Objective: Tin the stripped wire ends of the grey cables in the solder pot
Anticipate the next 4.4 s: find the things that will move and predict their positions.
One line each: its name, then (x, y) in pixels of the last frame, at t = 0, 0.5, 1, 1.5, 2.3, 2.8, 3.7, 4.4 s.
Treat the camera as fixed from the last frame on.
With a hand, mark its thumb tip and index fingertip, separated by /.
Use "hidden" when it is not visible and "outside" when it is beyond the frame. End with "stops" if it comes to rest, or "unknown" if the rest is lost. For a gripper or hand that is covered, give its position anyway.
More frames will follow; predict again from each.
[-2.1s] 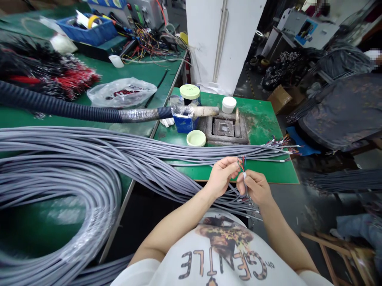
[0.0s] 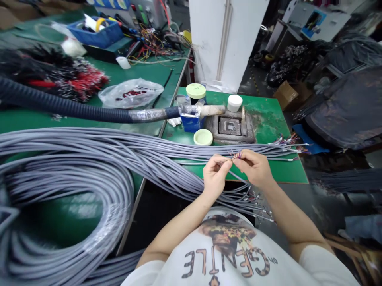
grey cable with stripped coloured wires: (239, 161) (214, 129) (216, 129) (248, 131) (248, 131) (250, 154) (240, 166) (232, 182)
left hand: (229, 162)/(228, 162) (213, 168)/(216, 166) (214, 169)/(217, 166) (214, 169)/(216, 167) (214, 169)/(215, 167) (227, 163)/(225, 157) (240, 167)/(247, 165) (235, 184)/(237, 183)
right hand: (234, 161)/(236, 166) (205, 131)/(210, 134) (207, 131)/(211, 133) (236, 124)/(240, 127) (236, 123)/(239, 126) (238, 143)/(245, 152) (243, 171)/(239, 155) (236, 153)/(233, 161)

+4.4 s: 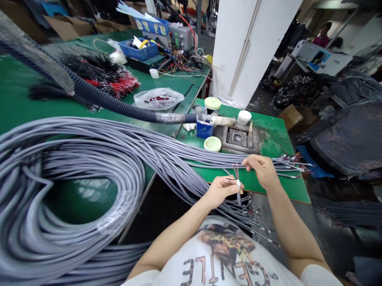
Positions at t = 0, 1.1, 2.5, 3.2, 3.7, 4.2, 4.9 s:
grey cable with stripped coloured wires: (238, 187) (230, 162) (237, 133) (249, 133) (247, 134) (247, 170) (258, 188)
left hand: (242, 188)/(242, 189) (219, 162)/(223, 161) (215, 168)/(216, 166) (214, 169)/(216, 167) (215, 169)/(217, 167) (235, 166)/(239, 167) (251, 174)/(248, 177)
right hand: (245, 160)/(240, 168) (232, 167)/(225, 161) (228, 131)/(227, 129) (244, 131)/(245, 130) (242, 130)/(243, 130) (251, 182)/(246, 174) (262, 196)/(261, 181)

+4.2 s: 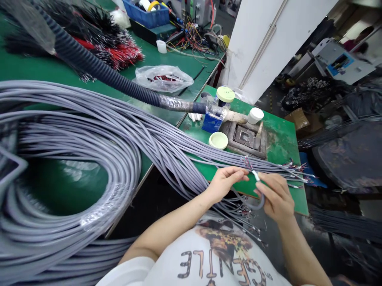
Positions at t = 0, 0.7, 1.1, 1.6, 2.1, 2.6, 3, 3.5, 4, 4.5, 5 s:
grey cable with stripped coloured wires: (258, 180) (267, 202) (271, 190) (271, 174) (266, 153) (263, 152) (268, 158) (261, 177) (262, 187) (263, 190) (266, 191)
left hand: (244, 173)/(247, 174) (262, 185)/(257, 187) (266, 188)/(261, 188) (266, 179)/(263, 181) (238, 180)/(240, 180) (239, 181)/(242, 181) (239, 182)/(242, 180) (248, 177)/(249, 171) (260, 178)/(259, 181) (261, 180)/(256, 182) (263, 181)/(259, 181)
right hand: (259, 192)/(258, 186) (269, 210)/(271, 193) (267, 189)/(264, 190) (269, 171)/(267, 175) (253, 138)/(258, 143) (250, 139)/(254, 143) (257, 141)/(258, 149) (258, 168)/(253, 181) (261, 181)/(257, 198) (263, 182)/(257, 198) (265, 183)/(260, 200)

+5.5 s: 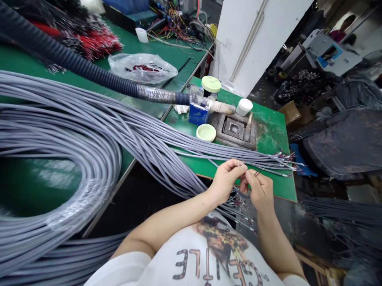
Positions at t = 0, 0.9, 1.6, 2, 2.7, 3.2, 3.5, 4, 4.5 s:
grey cable with stripped coloured wires: (249, 179) (253, 176) (254, 175) (254, 175) (254, 176) (252, 172) (246, 154) (223, 129) (239, 129)
left hand: (248, 167)/(242, 170) (251, 165)/(246, 169) (252, 166)/(248, 167) (251, 167)/(247, 167) (250, 167)/(247, 168) (247, 164)/(243, 165) (236, 162)/(233, 156) (218, 166)/(221, 165) (218, 165)/(221, 165)
right hand: (247, 172)/(244, 189) (252, 169)/(251, 177) (256, 166)/(255, 173) (257, 166)/(255, 172) (256, 166)/(254, 171) (252, 164)/(251, 171) (235, 147)/(237, 152) (214, 129)/(217, 131) (221, 126)/(229, 128)

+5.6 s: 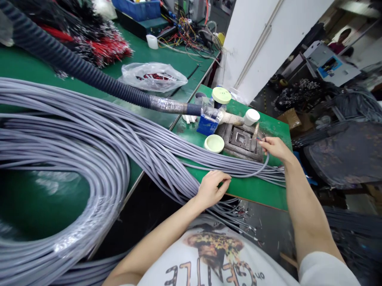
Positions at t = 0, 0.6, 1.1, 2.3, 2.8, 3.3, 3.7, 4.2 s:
grey cable with stripped coloured wires: hidden hidden (266, 194) (247, 196) (246, 201) (256, 200) (256, 187) (240, 151)
left hand: (229, 181)/(231, 181) (243, 185)/(245, 182) (257, 194)/(254, 193) (241, 186)/(237, 185) (241, 184)/(236, 184) (250, 190)/(244, 188) (245, 184)/(242, 183) (224, 177)/(226, 176)
right hand: (258, 143)/(261, 149) (256, 251)/(260, 262) (286, 200)/(272, 190) (251, 203)/(241, 208) (250, 207)/(240, 214) (252, 200)/(249, 184) (250, 184)/(245, 188) (225, 144)/(230, 151)

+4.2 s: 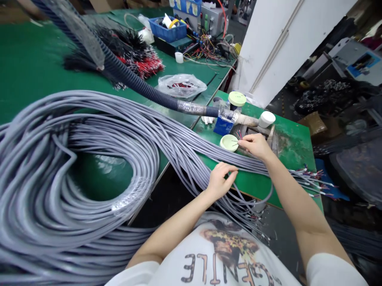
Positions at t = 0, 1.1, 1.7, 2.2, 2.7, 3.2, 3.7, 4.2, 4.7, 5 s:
grey cable with stripped coloured wires: (254, 149) (279, 154) (276, 154) (283, 158) (277, 184) (265, 178) (260, 189) (252, 182) (247, 183) (240, 178)
left hand: (238, 173)/(240, 172) (240, 180)/(244, 179) (240, 180)/(243, 179) (241, 179)/(244, 179) (266, 172)/(264, 170) (265, 174)/(268, 171) (260, 188)/(262, 188) (251, 180)/(249, 178) (247, 180)/(248, 182) (240, 174)/(241, 175)
right hand: (239, 142)/(244, 149) (264, 138)/(266, 141) (263, 141)/(263, 142) (269, 142)/(272, 150) (268, 176)/(266, 181) (267, 181)/(270, 164) (267, 167)/(267, 171) (254, 168)/(251, 179) (247, 167)/(248, 169) (257, 165)/(252, 165)

